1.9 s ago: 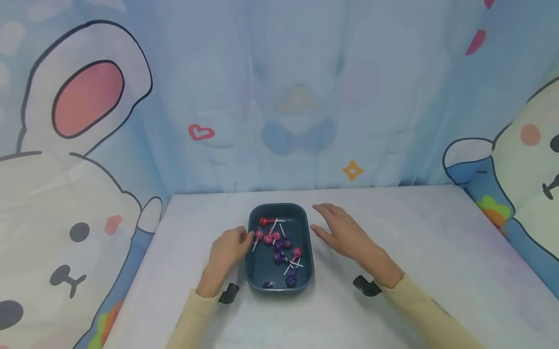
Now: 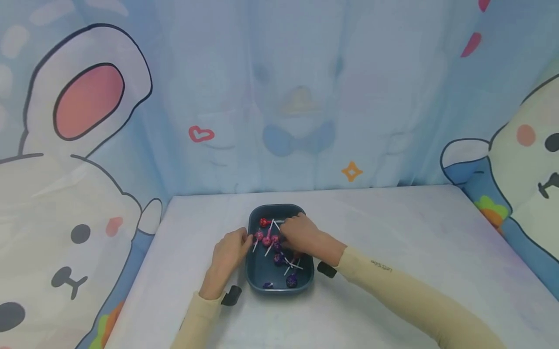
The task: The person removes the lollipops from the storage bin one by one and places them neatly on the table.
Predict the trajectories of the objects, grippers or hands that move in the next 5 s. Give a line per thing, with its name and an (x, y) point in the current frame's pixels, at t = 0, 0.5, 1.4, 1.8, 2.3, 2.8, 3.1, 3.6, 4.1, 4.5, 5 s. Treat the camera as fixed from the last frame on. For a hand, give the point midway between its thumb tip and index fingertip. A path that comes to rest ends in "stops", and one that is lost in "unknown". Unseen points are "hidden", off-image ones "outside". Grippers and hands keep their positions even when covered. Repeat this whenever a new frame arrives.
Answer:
purple lollipop: (292, 232) (295, 223) (332, 227) (332, 230) (333, 229) (331, 233) stops
right hand: (301, 240) (309, 227) (345, 230) (346, 233) (344, 230) (332, 208) (319, 210) (297, 218) (289, 234) stops

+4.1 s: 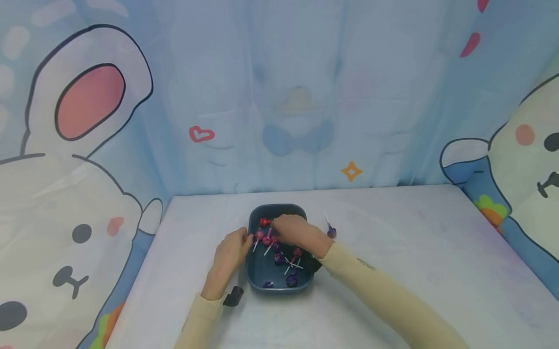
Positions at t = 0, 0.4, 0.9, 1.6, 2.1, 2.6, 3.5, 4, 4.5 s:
pink lollipop: (274, 239) (274, 239) (274, 238) (285, 229) (308, 226) (335, 228) (346, 236) hidden hidden
right hand: (290, 233) (288, 238) (289, 237) (299, 228) (322, 226) (347, 228) (357, 234) (343, 224) (316, 221)

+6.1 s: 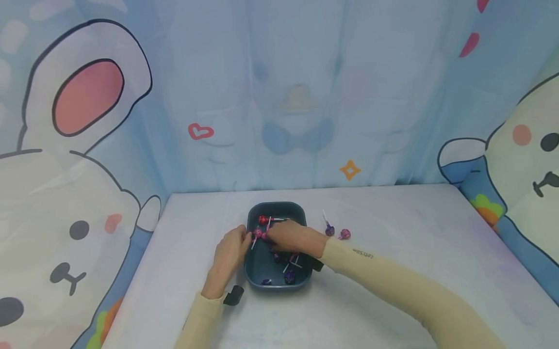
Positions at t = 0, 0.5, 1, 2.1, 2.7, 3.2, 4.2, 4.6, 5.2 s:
purple lollipop: (274, 247) (274, 248) (274, 239) (302, 220) (327, 218) (341, 219) hidden hidden hidden
right hand: (288, 245) (287, 246) (286, 240) (315, 225) (339, 221) (351, 223) (346, 216) (336, 215) (315, 215)

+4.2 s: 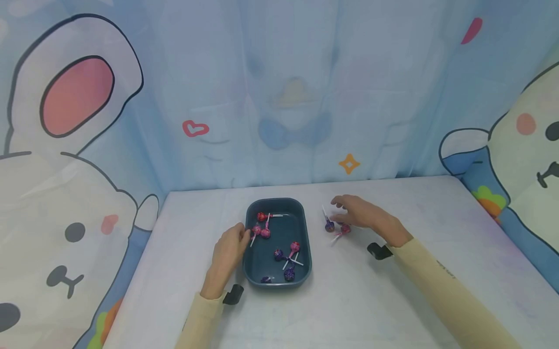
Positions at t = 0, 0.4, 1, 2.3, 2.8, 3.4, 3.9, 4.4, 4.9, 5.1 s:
purple lollipop: (279, 254) (279, 254) (279, 254) (279, 254) (277, 253) (277, 253) (278, 237) (285, 225) (298, 213) (307, 211)
right hand: (345, 211) (335, 211) (314, 212) (287, 240) (290, 251) (293, 253) (292, 238) (299, 227) (312, 216) (321, 214)

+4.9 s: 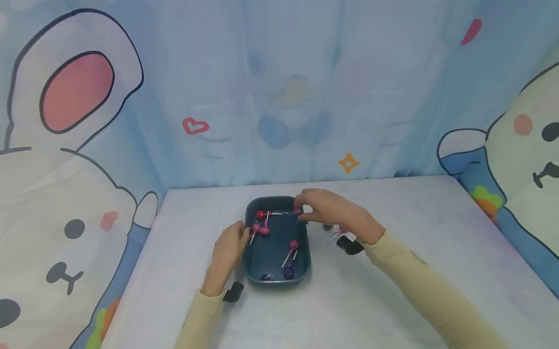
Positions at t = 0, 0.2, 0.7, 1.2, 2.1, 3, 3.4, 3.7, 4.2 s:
purple lollipop: (298, 211) (307, 210) (332, 209) (352, 210) (352, 215) stops
right hand: (312, 214) (321, 213) (346, 211) (365, 213) (365, 214) (338, 202) (319, 203) (307, 207) (288, 216)

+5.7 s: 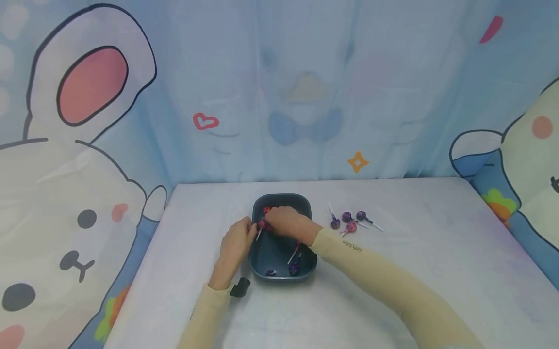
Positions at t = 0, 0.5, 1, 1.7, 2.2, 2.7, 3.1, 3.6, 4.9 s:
pink lollipop: (269, 228) (270, 223) (275, 221) (289, 217) (302, 217) (324, 219) (345, 219) (365, 228) hidden
right hand: (287, 226) (287, 223) (291, 220) (305, 219) (318, 219) (339, 222) (360, 223) (378, 229) (359, 221)

